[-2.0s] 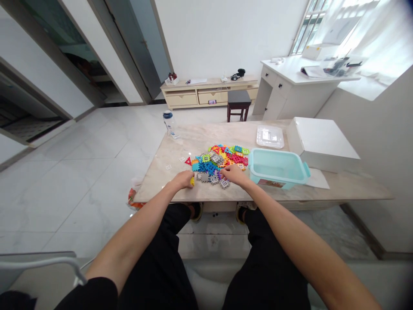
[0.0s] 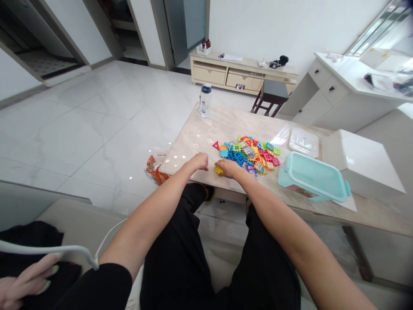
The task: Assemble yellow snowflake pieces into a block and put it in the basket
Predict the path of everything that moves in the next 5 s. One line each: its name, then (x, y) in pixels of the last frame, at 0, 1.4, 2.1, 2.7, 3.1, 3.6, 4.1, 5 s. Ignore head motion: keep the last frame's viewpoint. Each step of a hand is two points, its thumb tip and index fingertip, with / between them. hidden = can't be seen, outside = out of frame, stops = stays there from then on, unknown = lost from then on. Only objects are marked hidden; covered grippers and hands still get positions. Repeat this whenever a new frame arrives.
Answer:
yellow snowflake block: (219, 170) (259, 154) (259, 156) (257, 154) (257, 156) (259, 149) (256, 156) (255, 156)
left hand: (207, 172)/(206, 168) (262, 166)/(260, 149) (263, 168)/(260, 153) (260, 164)/(259, 150) (262, 166)/(261, 152) (266, 160)/(260, 144) (260, 165)/(261, 150) (257, 164)/(261, 153)
right hand: (221, 175)/(216, 168) (256, 150)/(251, 151) (254, 152)/(248, 155) (252, 153)/(245, 155) (252, 155)/(246, 157) (261, 144)/(248, 147) (253, 154)/(246, 156) (250, 155)/(245, 159)

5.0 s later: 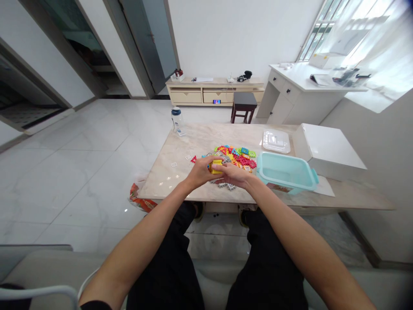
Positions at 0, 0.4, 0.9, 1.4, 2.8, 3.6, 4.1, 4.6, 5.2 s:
left hand: (224, 173)/(224, 161) (224, 174)/(224, 161) (224, 172)/(223, 160) (224, 174)/(224, 161) (221, 175)/(220, 160) (222, 175)/(221, 160) (215, 169)/(216, 157) (217, 169)/(217, 156) (213, 166)/(212, 161)

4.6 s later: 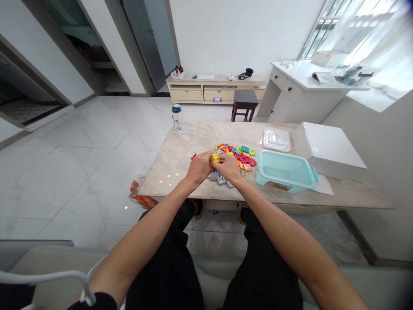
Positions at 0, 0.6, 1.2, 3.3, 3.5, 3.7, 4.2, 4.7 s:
yellow snowflake block: (216, 158) (213, 162) (215, 158) (211, 163) (201, 170) (196, 176) (194, 178) (193, 180)
left hand: (216, 167)/(216, 154) (212, 164)/(211, 159) (210, 156)/(210, 159) (212, 163)/(209, 166) (203, 172)/(198, 174) (199, 177)/(194, 176) unknown
right hand: (211, 160)/(216, 167) (210, 164)/(211, 166) (212, 162)/(216, 159) (215, 161)/(213, 163) (218, 161)/(215, 164) (219, 162)/(216, 166) stops

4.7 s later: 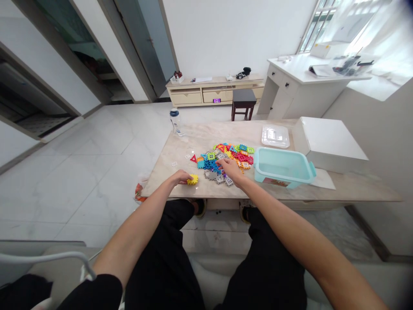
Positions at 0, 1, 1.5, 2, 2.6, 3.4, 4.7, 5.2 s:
left hand: (195, 181)/(192, 178) (192, 178)/(191, 177) (195, 179)/(194, 178) (193, 186)/(198, 172) (195, 188)/(198, 178) (195, 186)/(199, 174) (191, 180)/(190, 181) (181, 172)/(180, 173)
right hand: (218, 162)/(216, 165) (196, 182)/(196, 180) (195, 182)/(196, 182) (202, 171)/(202, 172) (209, 170)/(210, 172) (210, 170)/(212, 172) unknown

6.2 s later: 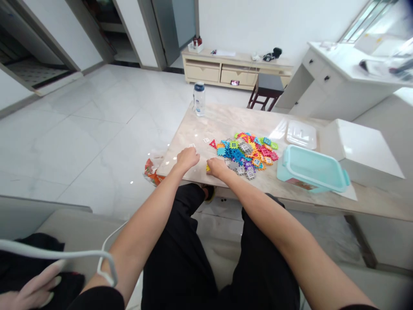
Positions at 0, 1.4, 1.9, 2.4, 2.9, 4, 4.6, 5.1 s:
yellow snowflake block: (208, 169) (233, 148) (232, 150) (233, 152) (233, 154) (233, 151) (233, 150) (232, 145)
left hand: (198, 155)/(195, 153) (234, 148)/(234, 149) (239, 150)/(236, 150) (240, 151)/(237, 152) (241, 152)/(238, 153) (243, 155)/(239, 154) (242, 154)/(239, 153) (240, 150)/(236, 147)
right hand: (208, 172)/(209, 166) (228, 156)/(228, 143) (224, 158)/(223, 145) (225, 159)/(223, 145) (226, 159)/(224, 146) (227, 161)/(226, 144) (226, 159)/(227, 144) (230, 150)/(229, 141)

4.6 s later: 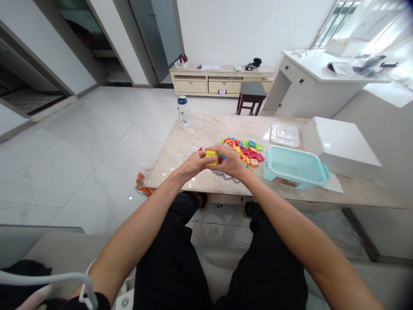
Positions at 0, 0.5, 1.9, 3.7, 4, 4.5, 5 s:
yellow snowflake block: (212, 157) (212, 152) (202, 175) stops
left hand: (218, 159)/(219, 159) (219, 157)/(215, 153) (202, 177)/(198, 175) (205, 170)/(198, 164) (203, 151)/(199, 147) (198, 153)/(199, 150) (203, 153)/(206, 152)
right hand: (205, 166)/(206, 152) (211, 157)/(209, 149) (203, 176)/(206, 172) (226, 154)/(227, 161) (243, 150)/(240, 147) (237, 154)/(237, 150) (242, 147)/(240, 147)

